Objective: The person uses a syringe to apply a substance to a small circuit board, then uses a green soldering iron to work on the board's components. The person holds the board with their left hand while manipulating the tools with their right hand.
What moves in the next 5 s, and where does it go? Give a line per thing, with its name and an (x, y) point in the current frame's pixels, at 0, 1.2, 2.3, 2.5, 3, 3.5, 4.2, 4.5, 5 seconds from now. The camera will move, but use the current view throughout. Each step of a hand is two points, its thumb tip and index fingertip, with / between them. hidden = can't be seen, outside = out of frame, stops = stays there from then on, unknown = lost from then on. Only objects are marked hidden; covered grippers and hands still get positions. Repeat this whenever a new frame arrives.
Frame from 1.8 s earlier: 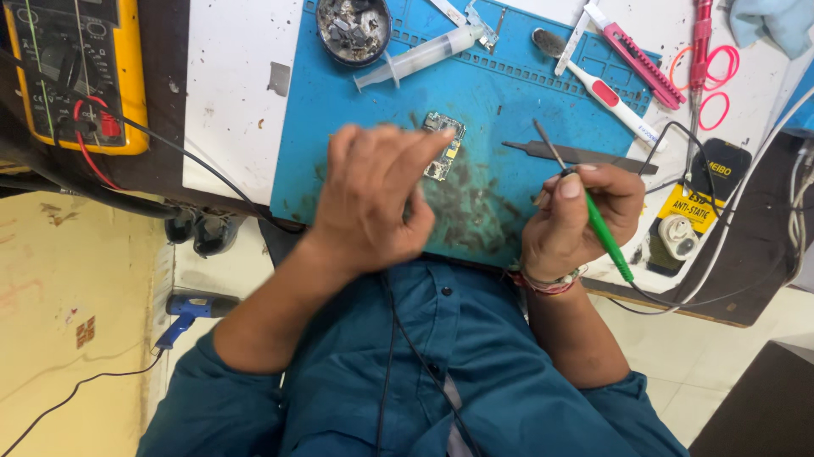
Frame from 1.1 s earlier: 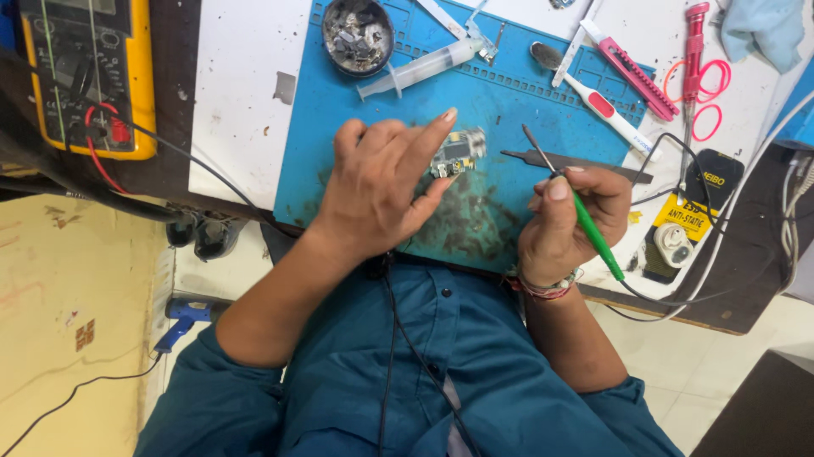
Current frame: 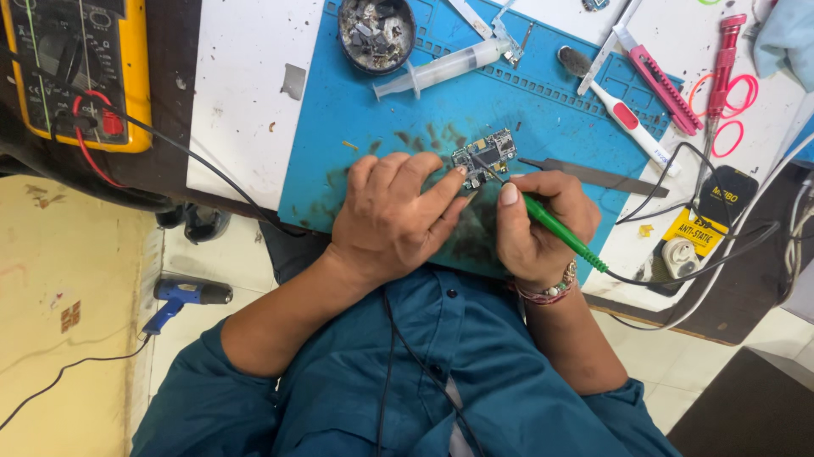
green soldering iron: (537, 211) (530, 209) (524, 207) (522, 207) (523, 208) (522, 208) (521, 208) (521, 208) (553, 203)
right hand: (514, 182)/(522, 180) (503, 182)/(514, 184) (497, 182)/(509, 185) (496, 183)/(508, 184) (496, 183)/(507, 185) (494, 183)/(506, 185) (492, 184)/(504, 185) (491, 184)/(504, 185) (527, 169)/(535, 150)

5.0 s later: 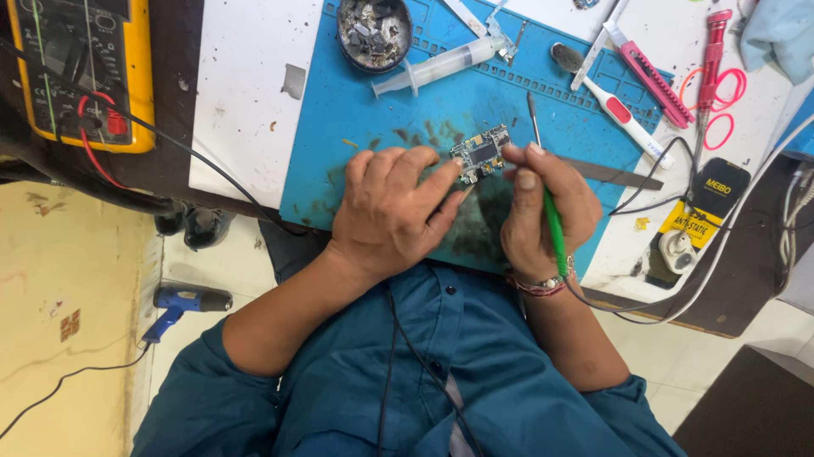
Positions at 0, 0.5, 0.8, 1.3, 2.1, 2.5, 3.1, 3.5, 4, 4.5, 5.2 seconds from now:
small circuit board: (481, 154) (470, 167) (459, 169) (461, 166) stops
green soldering iron: (549, 199) (515, 190) (512, 203) (547, 188) (541, 206) stops
left hand: (458, 200)/(455, 164) (449, 196)/(445, 155) (438, 170)/(443, 131) (464, 205)/(465, 127) (454, 196)/(466, 139) (452, 194)/(462, 147) stops
right hand: (523, 167)/(530, 147) (490, 179)/(509, 142) (487, 183)/(504, 157) (537, 181)/(551, 146) (517, 184)/(528, 181) (514, 181)/(526, 179) unknown

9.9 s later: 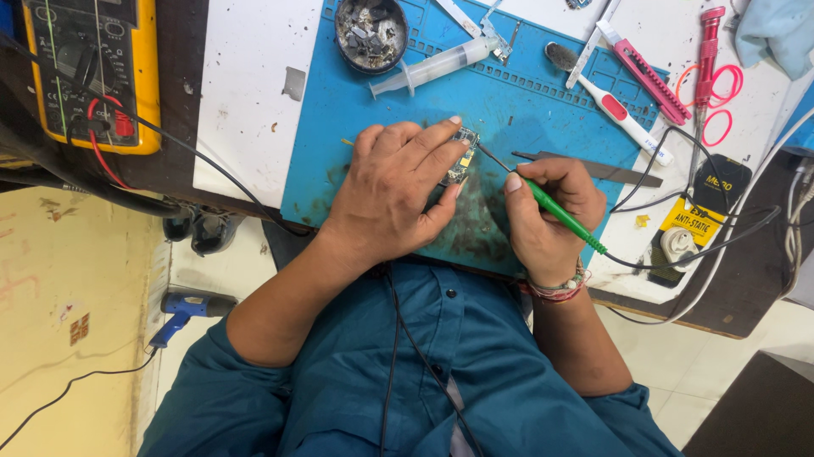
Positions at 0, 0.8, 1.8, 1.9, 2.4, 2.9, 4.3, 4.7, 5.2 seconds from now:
green soldering iron: (541, 196) (542, 196) (549, 197) (547, 197) (539, 205) (538, 204) (556, 196) (550, 216) (617, 213)
right hand: (517, 174)/(526, 172) (517, 174)/(528, 173) (523, 172)/(536, 167) (523, 172)/(535, 167) (512, 181)/(524, 181) (511, 180)/(524, 181) (532, 167)/(544, 166) (528, 179)/(533, 180) (594, 177)/(603, 179)

